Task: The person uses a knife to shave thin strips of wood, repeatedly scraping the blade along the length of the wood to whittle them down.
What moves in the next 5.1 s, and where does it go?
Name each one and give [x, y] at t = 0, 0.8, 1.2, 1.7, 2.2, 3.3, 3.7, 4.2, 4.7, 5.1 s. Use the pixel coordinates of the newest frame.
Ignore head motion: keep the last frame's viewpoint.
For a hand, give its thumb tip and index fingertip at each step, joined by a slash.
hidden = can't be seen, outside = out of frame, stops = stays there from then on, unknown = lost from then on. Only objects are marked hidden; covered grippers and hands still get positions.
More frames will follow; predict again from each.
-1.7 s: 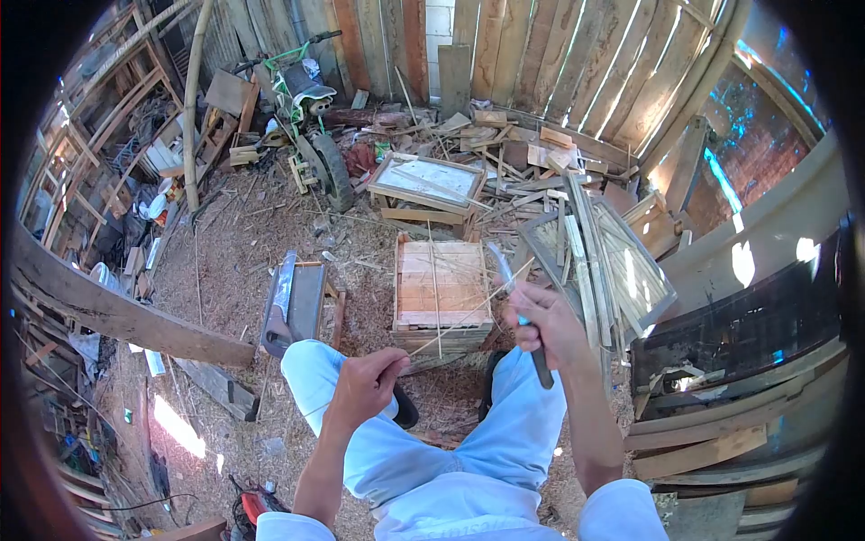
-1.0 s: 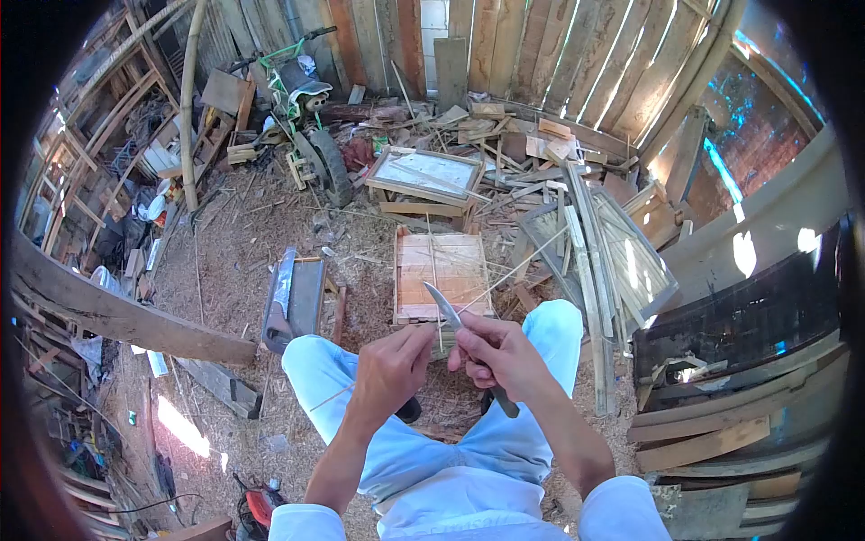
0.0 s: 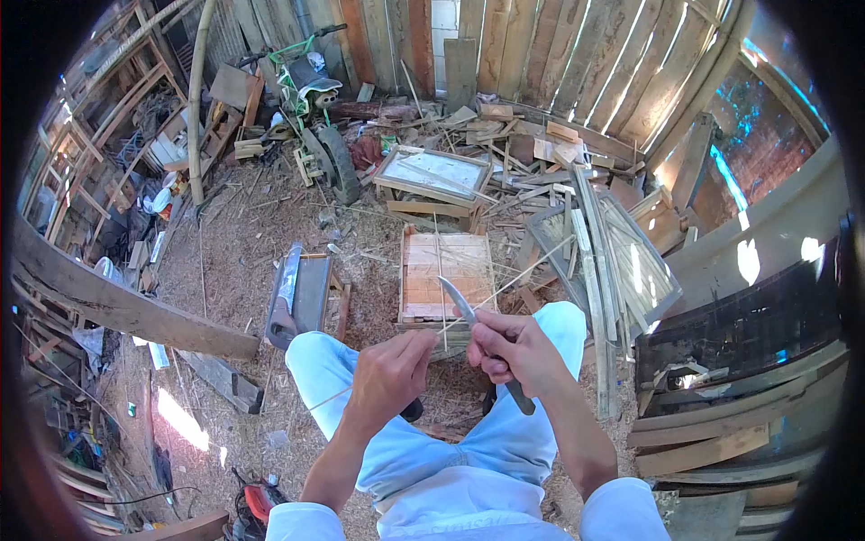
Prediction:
knife with dark handle: [484, 341] [545, 290] [525, 282] [495, 260] [522, 244] [471, 303] [478, 325] [474, 344] [467, 352] [475, 345]
thin wooden strip: [456, 322] [430, 322] [393, 195] [368, 207] [362, 231] [496, 164] [531, 237] [532, 245] [515, 274] [531, 270]
left hand: [430, 345]/[433, 335] [399, 343]/[401, 336] [381, 252]/[386, 247] [401, 217]/[403, 211] [313, 223]/[313, 213] [420, 310]/[431, 310] [427, 342]/[435, 339] [438, 348]/[444, 348] [426, 359]/[426, 355] [428, 359]/[428, 359]
right hand: [485, 318]/[471, 316] [537, 267]/[521, 254] [523, 256]/[512, 242] [485, 263]/[483, 273] [509, 243]/[505, 238] [480, 303]/[463, 268] [481, 326]/[455, 310] [475, 346]/[451, 330] [467, 348]/[451, 345] [478, 341]/[457, 331]

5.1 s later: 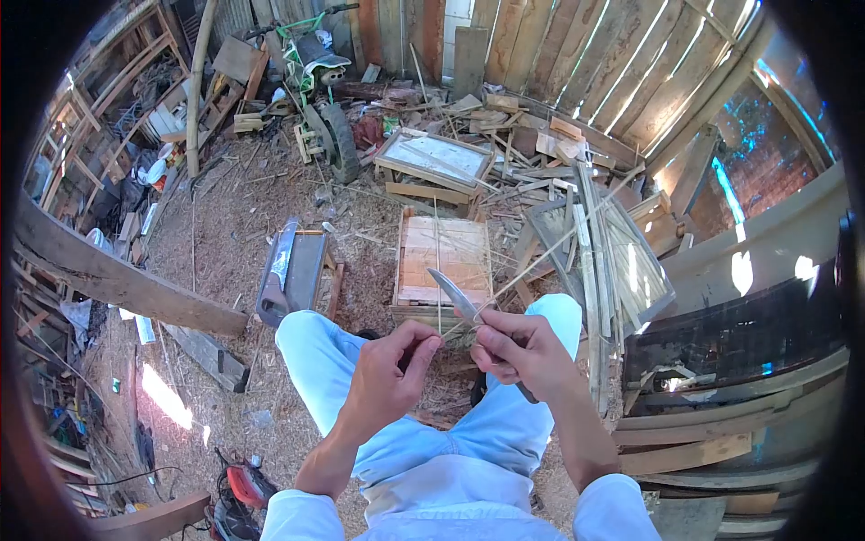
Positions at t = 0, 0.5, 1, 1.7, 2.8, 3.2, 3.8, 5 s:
knife with dark handle: [484, 329] [540, 292] [517, 297] [532, 285] [549, 277] [465, 357] [479, 346] [507, 322]
thin wooden strip: [543, 257] [508, 287] [507, 275] [497, 275] [542, 258] [542, 264] [537, 267] [532, 273]
left hand: [434, 341]/[433, 340] [414, 342]/[412, 340] [412, 326]/[410, 324] [405, 325]/[402, 324] [433, 351]/[434, 347] [442, 354]/[439, 349] [438, 356]/[437, 353] [436, 355]/[434, 356]
right hand: [487, 324]/[466, 313] [540, 282]/[520, 270] [517, 285]/[501, 281] [530, 270]/[513, 258] [550, 269]/[532, 248] [469, 356]/[446, 337] [480, 345]/[460, 339] [506, 320]/[483, 304]

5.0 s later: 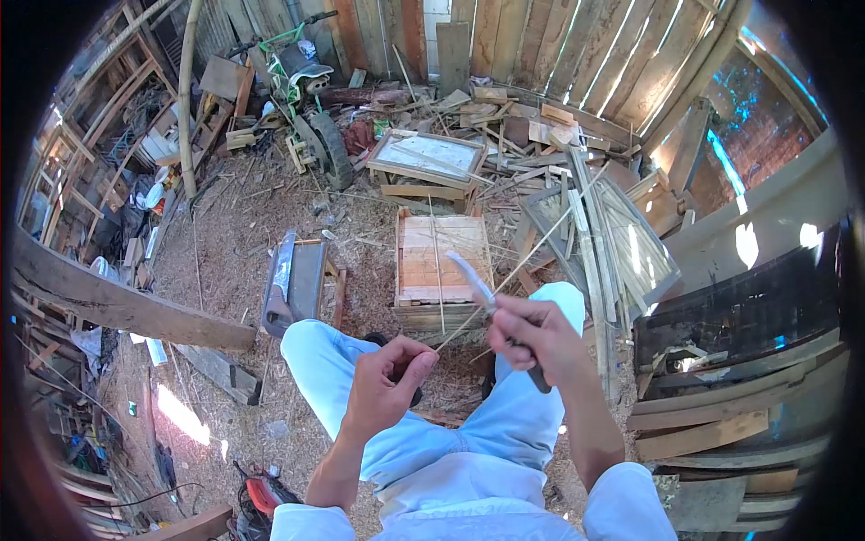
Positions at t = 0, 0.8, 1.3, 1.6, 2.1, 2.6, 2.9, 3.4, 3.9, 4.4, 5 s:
knife with dark handle: [499, 316] [521, 292] [513, 292] [532, 285] [593, 241] [458, 330] [478, 322] [501, 304] [555, 264] [527, 289] [561, 252]
thin wooden strip: [522, 264] [526, 260] [513, 268] [489, 296] [479, 290] [505, 245] [513, 255] [509, 263] [501, 283] [506, 276] [506, 273]
left hand: [430, 354]/[429, 355] [422, 348]/[420, 347] [444, 327]/[443, 325] [438, 340]/[433, 340] [410, 350]/[408, 350] [430, 321]/[429, 324] [435, 332]/[435, 332] [438, 341]/[438, 342] [421, 352]/[424, 355] [434, 345]/[437, 349] [428, 341]/[431, 347]
right hand: [497, 314]/[474, 299] [519, 284]/[503, 277] [513, 284]/[498, 283] [532, 269]/[516, 265] [597, 224]/[586, 209] [459, 330]/[437, 310] [481, 322]/[456, 309] [504, 298]/[482, 291] [555, 254]/[534, 238] [527, 280]/[508, 273] [561, 242]/[543, 231]

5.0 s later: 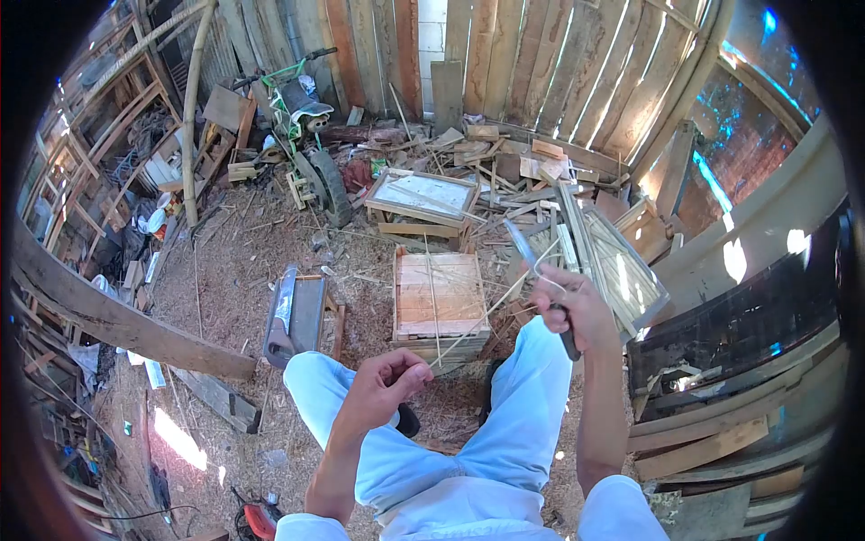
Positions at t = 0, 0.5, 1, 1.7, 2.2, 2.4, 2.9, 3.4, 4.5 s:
knife with dark handle: [545, 285] [484, 335] [489, 327] [576, 266] [477, 334] [469, 344] [474, 347] [467, 354] [508, 326]
thin wooden strip: [495, 306] [478, 291] [470, 307] [432, 323] [462, 306] [467, 316] [480, 318] [484, 315] [466, 323]
left hand: [426, 368]/[428, 374] [426, 347]/[422, 346] [428, 355]/[428, 349] [398, 352]/[396, 348] [425, 336]/[425, 330] [432, 346]/[433, 339] [438, 356]/[442, 341] [435, 353]/[433, 347] [423, 351]/[418, 345]
right hand: [545, 276]/[528, 266] [483, 327]/[468, 317] [485, 325]/[466, 313] [576, 252]/[564, 240] [476, 331]/[458, 308] [469, 343]/[447, 325] [480, 351]/[457, 339] [471, 354]/[452, 348] [510, 321]/[489, 311]

